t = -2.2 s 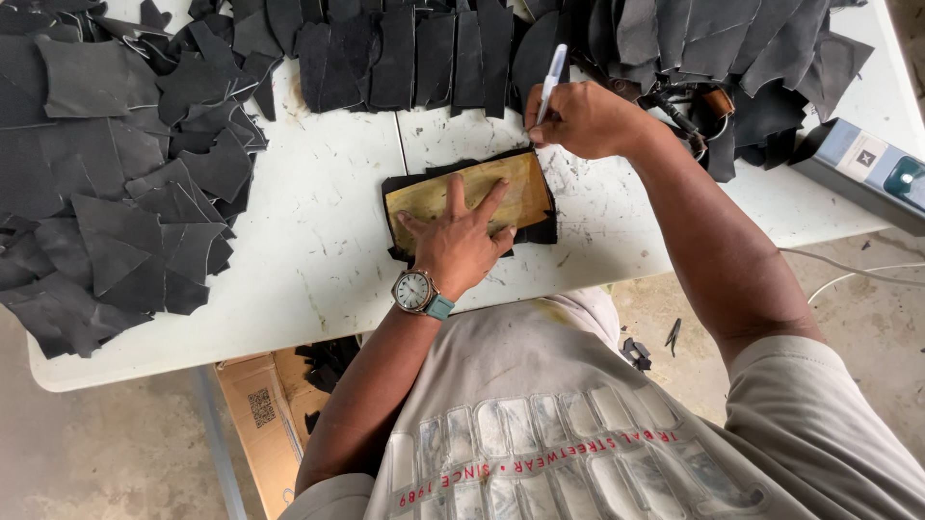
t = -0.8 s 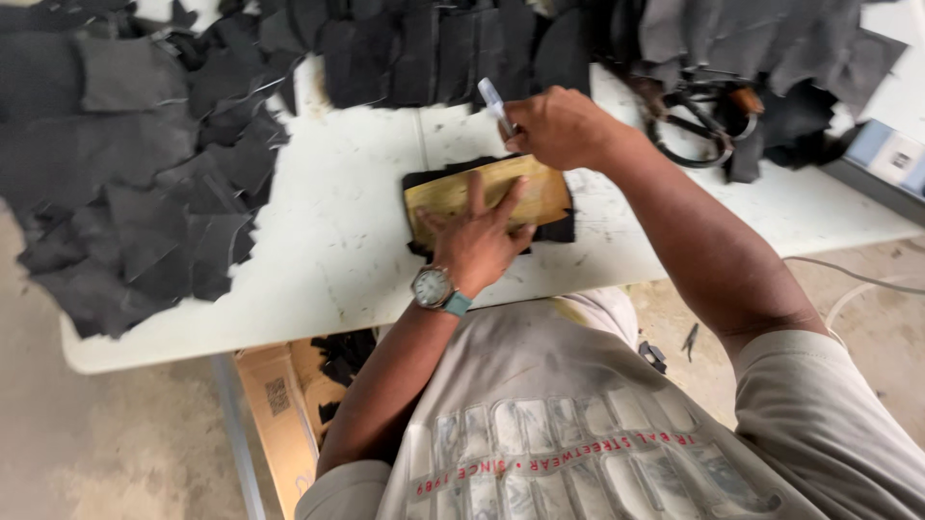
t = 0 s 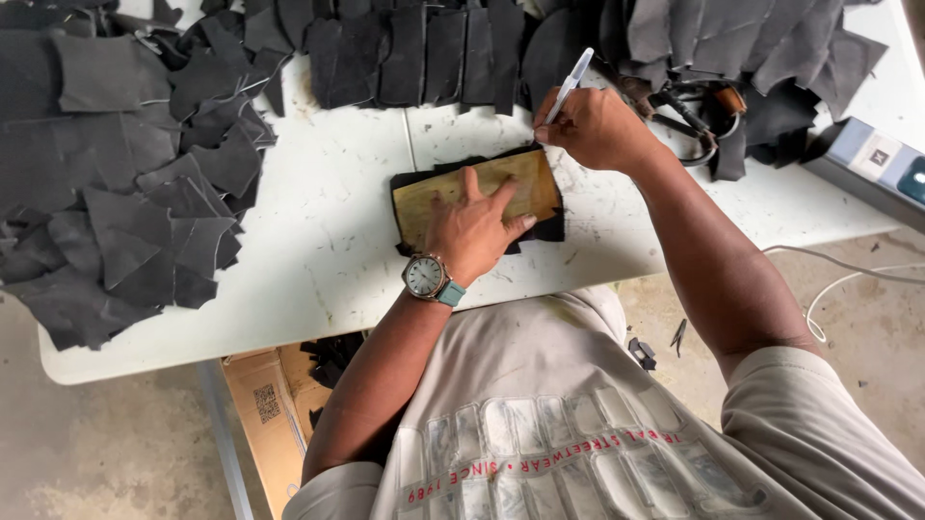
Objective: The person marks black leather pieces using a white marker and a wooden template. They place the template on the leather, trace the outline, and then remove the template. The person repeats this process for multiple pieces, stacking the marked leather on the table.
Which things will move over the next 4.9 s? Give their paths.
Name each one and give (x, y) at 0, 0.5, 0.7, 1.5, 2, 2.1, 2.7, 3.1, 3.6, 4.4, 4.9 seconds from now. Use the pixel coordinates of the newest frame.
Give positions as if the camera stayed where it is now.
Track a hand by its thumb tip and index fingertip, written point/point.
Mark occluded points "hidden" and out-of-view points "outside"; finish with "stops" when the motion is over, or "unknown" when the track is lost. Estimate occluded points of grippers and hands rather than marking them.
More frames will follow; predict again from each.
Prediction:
white marker pen: (567, 90) (557, 88) (556, 87) (572, 133) (575, 155) (578, 162) (568, 123) (565, 105) (572, 146) (565, 176) (561, 173)
left hand: (528, 220)/(512, 175) (530, 215)/(528, 160) stops
right hand: (538, 133)/(542, 124) (535, 130)/(538, 121) (539, 131)/(540, 123) (554, 161)/(556, 158) (557, 180)/(561, 179) (560, 188)/(565, 187) (549, 151)/(552, 148) (543, 138)/(549, 130) (554, 174)/(556, 169) (547, 202)/(549, 199) (550, 202)/(551, 196)

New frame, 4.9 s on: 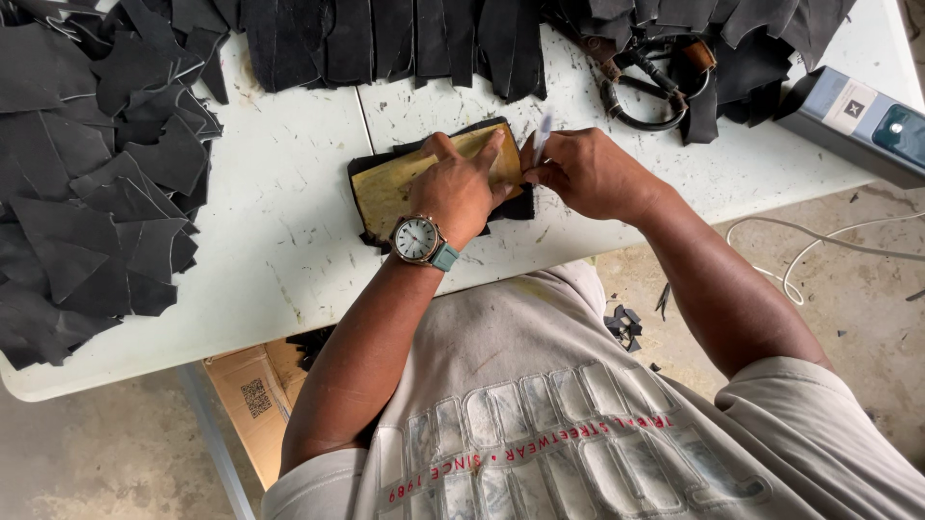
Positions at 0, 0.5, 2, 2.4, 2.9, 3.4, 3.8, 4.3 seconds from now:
white marker pen: (539, 146) (541, 144) (564, 137) (550, 147) (545, 147) (543, 151) (530, 155) (501, 185)
left hand: (507, 188)/(499, 131) (508, 188)/(502, 128) (508, 199)/(501, 141) (504, 189)/(497, 131) (500, 179)/(481, 134) (480, 191)/(478, 135) (452, 189)/(486, 135) (456, 187)/(478, 140)
right hand: (529, 178)/(530, 172) (529, 180)/(539, 179) (533, 171)/(532, 166) (522, 177)/(525, 173) (525, 182)/(533, 178) (516, 184)/(526, 182) (504, 192)/(510, 187) (466, 213)/(469, 201)

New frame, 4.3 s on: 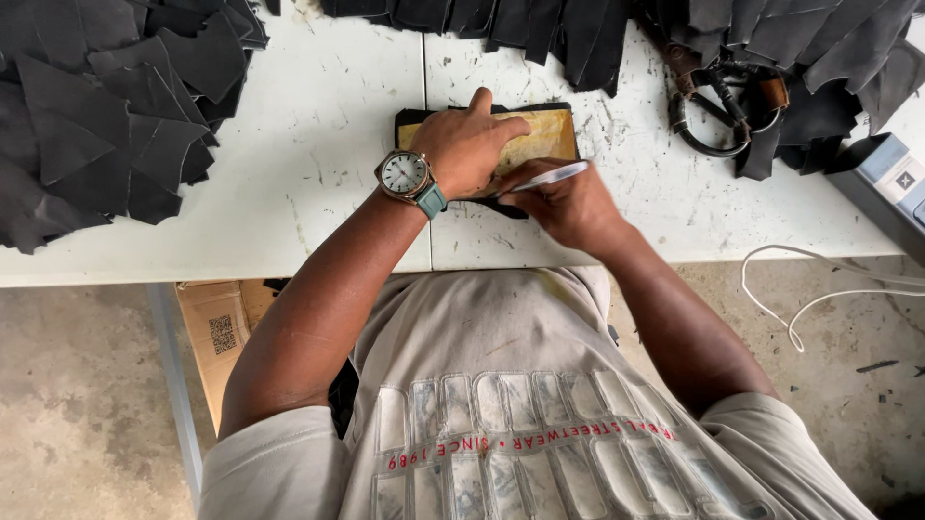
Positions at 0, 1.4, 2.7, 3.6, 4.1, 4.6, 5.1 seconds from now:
white marker pen: (545, 178) (608, 155) (561, 165) (514, 192) (485, 199) (497, 183) (475, 194)
left hand: (489, 169)/(524, 128) (483, 167)/(530, 152) (481, 165)/(526, 148) (435, 175)/(511, 158) (436, 189)/(510, 160) (428, 194)/(507, 159) (455, 193)/(510, 156)
right hand: (502, 197)/(507, 186) (573, 178)/(579, 185) (531, 190)/(535, 181) (470, 212)/(475, 199) (447, 213)/(449, 201) (464, 206)/(466, 202) (438, 212)/(442, 201)

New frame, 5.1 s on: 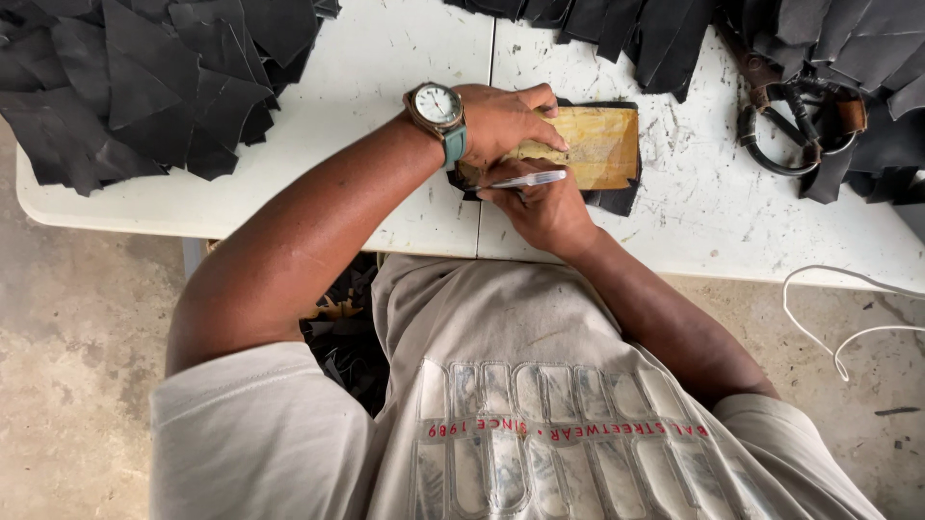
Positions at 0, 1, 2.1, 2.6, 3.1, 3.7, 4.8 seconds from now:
white marker pen: (525, 181) (551, 173) (600, 166) (585, 181) (618, 92) (463, 133) (473, 148)
left hand: (499, 179)/(561, 150) (475, 178)/(558, 151) (476, 154)/(552, 156) (496, 167)/(563, 154) (550, 205)/(553, 151) (569, 213)/(559, 181) (564, 212)/(559, 153)
right hand: (485, 193)/(490, 183) (514, 191)/(512, 184) (558, 186)/(561, 178) (545, 193)/(551, 184) (558, 114)/(560, 104) (452, 167)/(461, 156) (462, 175)/(470, 172)

